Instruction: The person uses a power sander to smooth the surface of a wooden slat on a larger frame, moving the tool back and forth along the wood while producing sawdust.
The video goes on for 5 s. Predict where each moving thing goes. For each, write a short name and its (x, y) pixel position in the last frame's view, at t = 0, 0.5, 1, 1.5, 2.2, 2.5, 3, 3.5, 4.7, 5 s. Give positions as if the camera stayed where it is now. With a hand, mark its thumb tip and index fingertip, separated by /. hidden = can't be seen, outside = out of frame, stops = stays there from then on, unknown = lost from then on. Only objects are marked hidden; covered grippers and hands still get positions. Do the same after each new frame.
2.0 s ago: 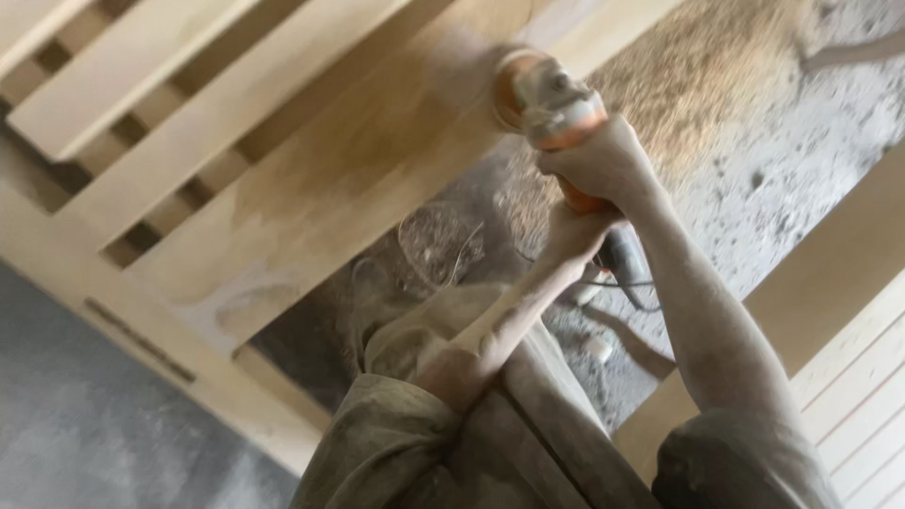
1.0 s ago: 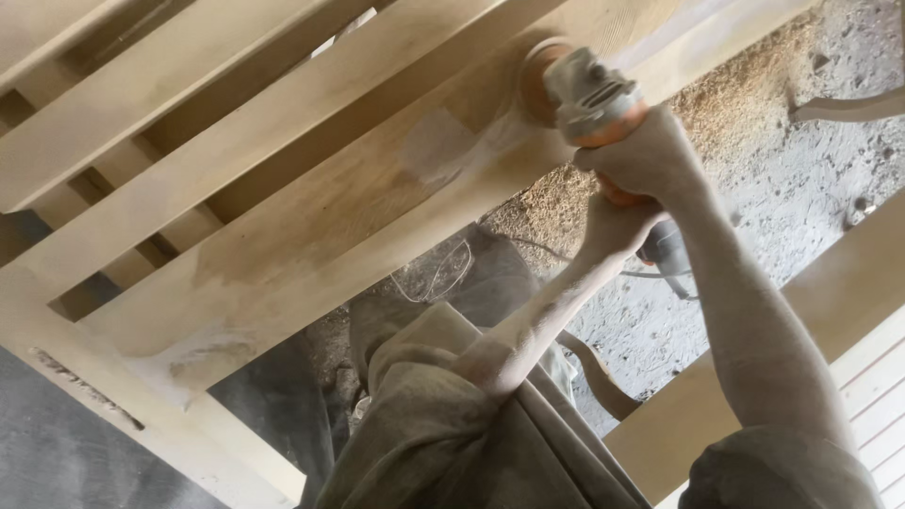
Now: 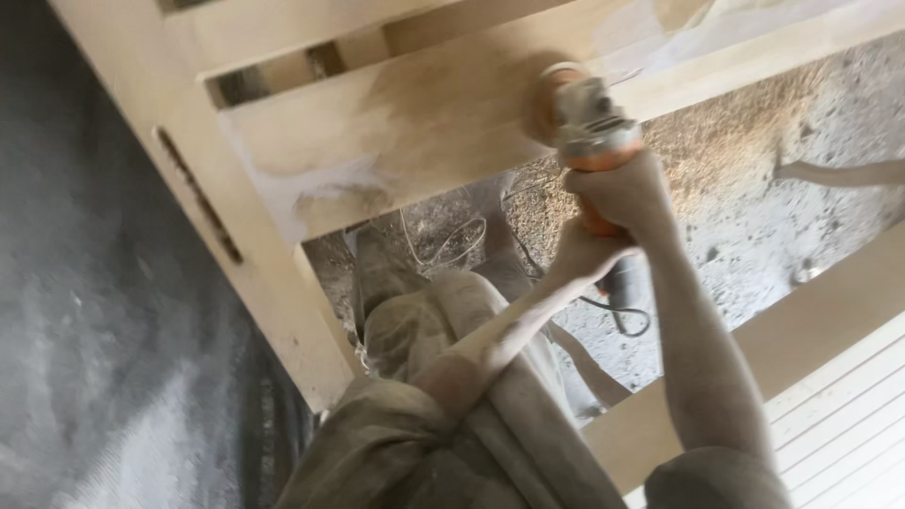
orange and grey corded disc sander: (601, 173) (613, 181) (562, 183) (511, 201) (666, 161) (548, 185) (560, 182) (592, 158) (367, 154) (392, 148)
left hand: (644, 242)/(631, 228) (642, 264)/(629, 255) (598, 260)/(593, 259) (560, 267)/(556, 257) (690, 243)/(680, 231) (592, 253)/(585, 237) (584, 260)/(580, 253) (623, 235)/(613, 228) (444, 208)/(443, 194) (475, 199)/(471, 185)
right hand: (570, 180)/(593, 167) (572, 198)/(576, 189) (535, 196)/(555, 187) (483, 218)/(499, 215) (638, 168)/(651, 160) (527, 195)/(544, 191) (534, 193)/(556, 190) (564, 162)/(583, 163) (351, 181)/(367, 175) (377, 177)/(387, 164)

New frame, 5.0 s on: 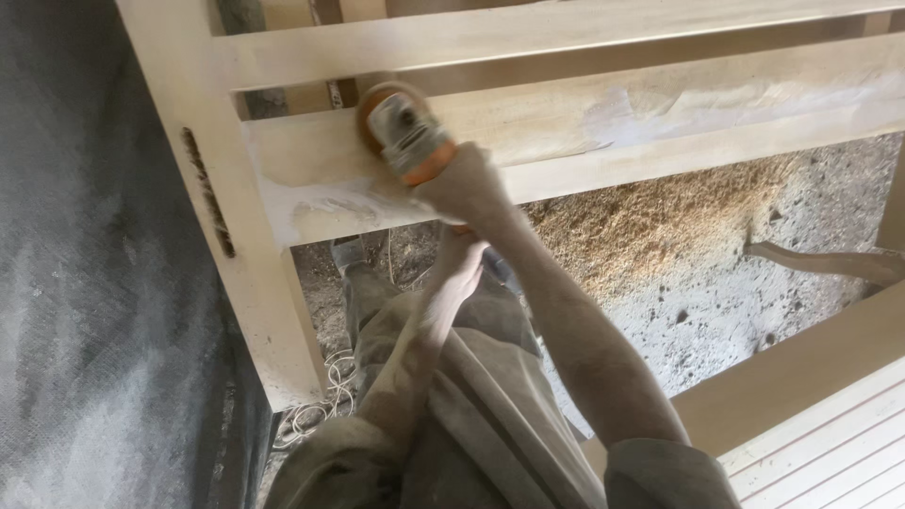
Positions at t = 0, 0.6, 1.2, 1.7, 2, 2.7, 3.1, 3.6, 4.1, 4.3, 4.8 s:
orange and grey corded disc sander: (433, 170) (637, 158) (804, 172) (583, 123) (447, 132) (448, 166) (463, 151) (425, 160) (416, 174) (417, 180) (386, 177)
left hand: (506, 222)/(503, 209) (685, 224)/(669, 214) (797, 255)/(783, 245) (629, 201)/(617, 189) (514, 188)/(505, 173) (511, 226)/(504, 209) (530, 212)/(521, 198) (493, 214)/(479, 194) (490, 224)/(477, 203) (484, 227)/(472, 208) (475, 204)/(465, 190)
right hand: (418, 195)/(427, 184) (615, 176)/(631, 164) (777, 162)/(784, 152) (556, 138)/(574, 123) (425, 151)/(439, 133) (419, 186)/(440, 166) (425, 173)/(436, 151) (399, 187)/(412, 167) (391, 205)/(409, 193) (389, 208)/(410, 184) (367, 212)/(370, 187)

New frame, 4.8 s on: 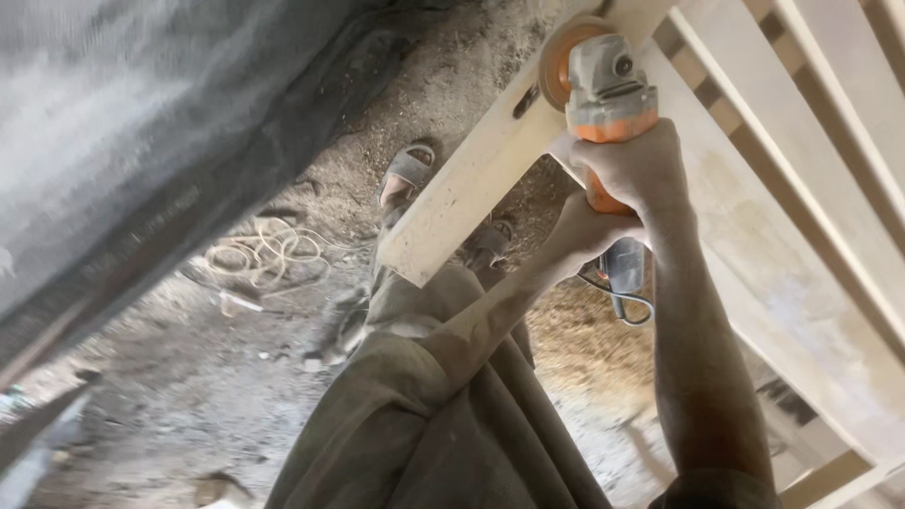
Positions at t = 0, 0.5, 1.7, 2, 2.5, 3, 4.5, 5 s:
orange and grey corded disc sander: (612, 144) (525, 162) (490, 174) (469, 173) (491, 159) (469, 172) (590, 122) (538, 212)
left hand: (649, 232)/(639, 215) (580, 231)/(576, 212) (555, 228)/(553, 218) (540, 227)/(538, 214) (560, 220)/(556, 205) (540, 229)/(533, 211) (656, 198)/(647, 184) (602, 233)/(599, 223)
right hand: (579, 153)/(595, 138) (493, 185)/(511, 165) (467, 204)/(485, 170) (453, 204)/(467, 176) (467, 197)/(474, 163) (439, 205)/(455, 177) (558, 150)/(572, 125) (520, 229)/(537, 202)

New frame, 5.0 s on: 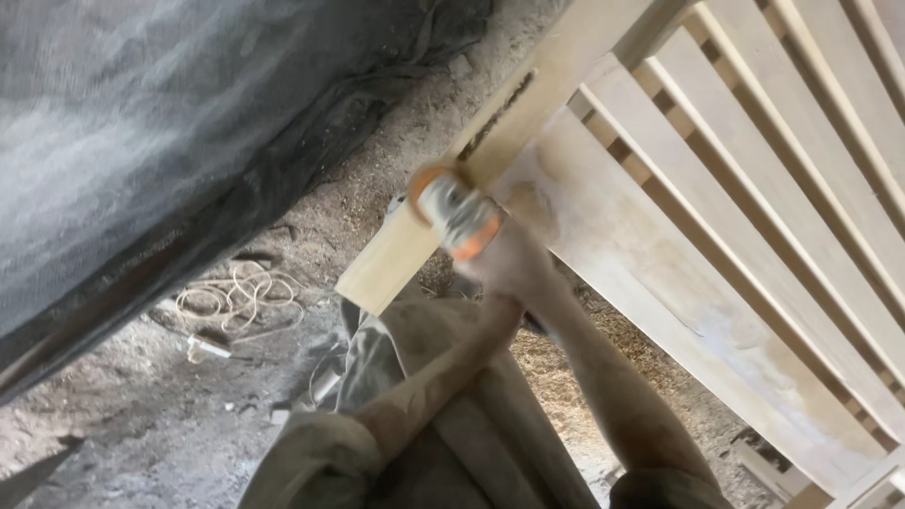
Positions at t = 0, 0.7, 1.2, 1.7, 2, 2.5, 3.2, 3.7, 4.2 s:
orange and grey corded disc sander: (479, 239) (535, 216) (566, 170) (590, 210) (646, 287) (572, 239) (735, 412) (698, 337) (734, 374)
left hand: (537, 259)/(535, 250) (594, 260)/(589, 253) (597, 238)/(600, 243) (614, 277)/(614, 283) (638, 356)/(635, 345) (568, 307)/(566, 295) (708, 467)/(702, 461) (666, 402)/(674, 381) (702, 439)/(691, 431)
right hand: (462, 254)/(479, 230) (513, 235)/(529, 212) (539, 182)/(553, 171) (563, 216)/(581, 208) (625, 282)/(632, 282) (575, 255)/(578, 258) (716, 406)/(714, 410) (694, 334)/(689, 337) (732, 371)/(731, 373)

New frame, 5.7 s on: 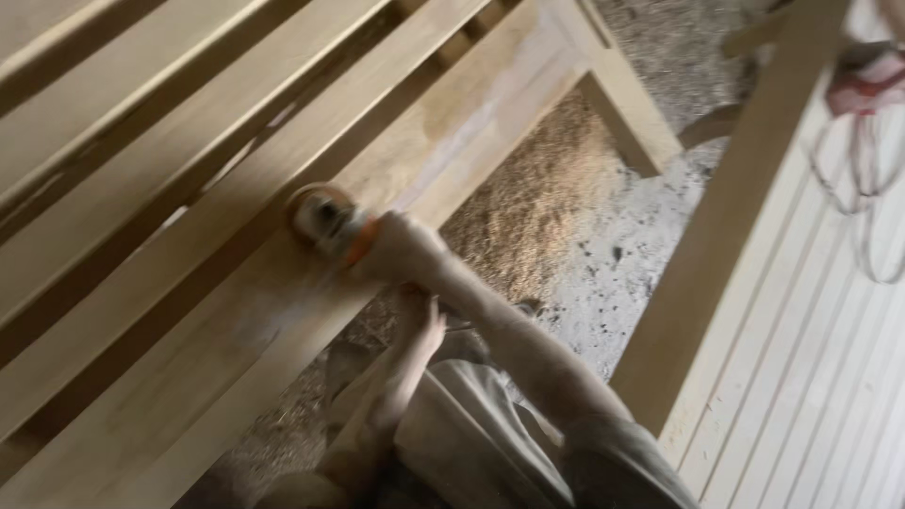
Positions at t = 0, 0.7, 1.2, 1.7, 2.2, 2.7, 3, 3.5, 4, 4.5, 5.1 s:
orange and grey corded disc sander: (362, 245) (451, 196) (446, 204) (328, 286) (357, 296) (372, 283) (289, 337) (370, 298) (324, 343) (230, 462) (348, 321)
left hand: (439, 305)/(425, 276) (520, 239)/(520, 240) (518, 250)/(508, 238) (403, 314)/(401, 308) (436, 325)/(427, 317) (442, 329)/(436, 315) (368, 349)/(370, 340) (439, 334)/(432, 322) (393, 385)/(393, 375) (315, 454)/(302, 440) (405, 360)/(403, 354)
right hand: (357, 264)/(373, 256) (439, 222)/(449, 215) (422, 234)/(436, 214) (307, 314)/(321, 304) (335, 325)/(345, 317) (355, 311)/(367, 286) (263, 377)/(273, 365) (345, 320)/(357, 305) (301, 373)/(309, 350) outside/(216, 482) (330, 348)/(335, 326)

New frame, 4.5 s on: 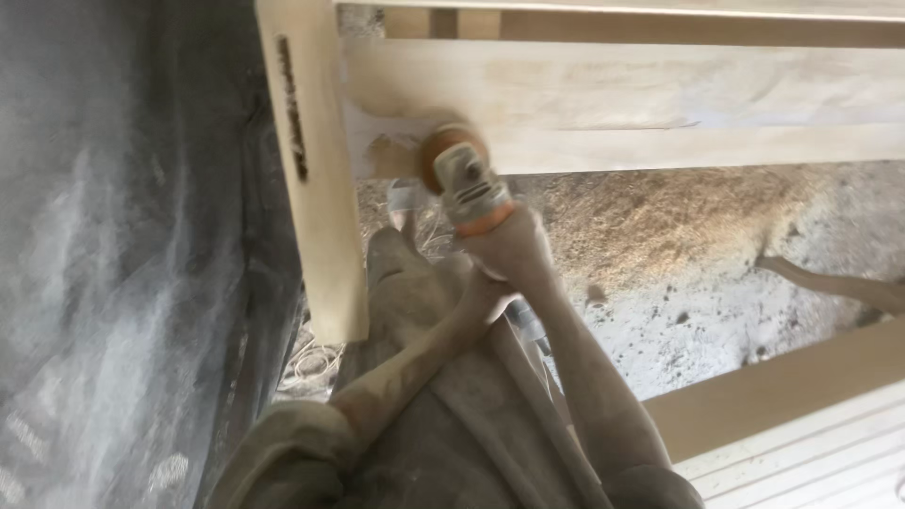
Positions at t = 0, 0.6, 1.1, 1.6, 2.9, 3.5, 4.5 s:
orange and grey corded disc sander: (486, 223) (633, 215) (482, 200) (561, 181) (520, 169) (495, 153) (521, 148)
left hand: (535, 278)/(529, 259) (645, 285)/(634, 277) (543, 252)/(540, 243) (597, 251)/(591, 244) (573, 229)/(568, 220) (544, 223)/(542, 210) (559, 222)/(561, 220)
right hand: (461, 239)/(476, 228) (601, 219)/(612, 206) (465, 216)/(482, 214) (532, 194)/(546, 190) (499, 186)/(512, 180) (473, 169)/(479, 162) (501, 162)/(498, 158)

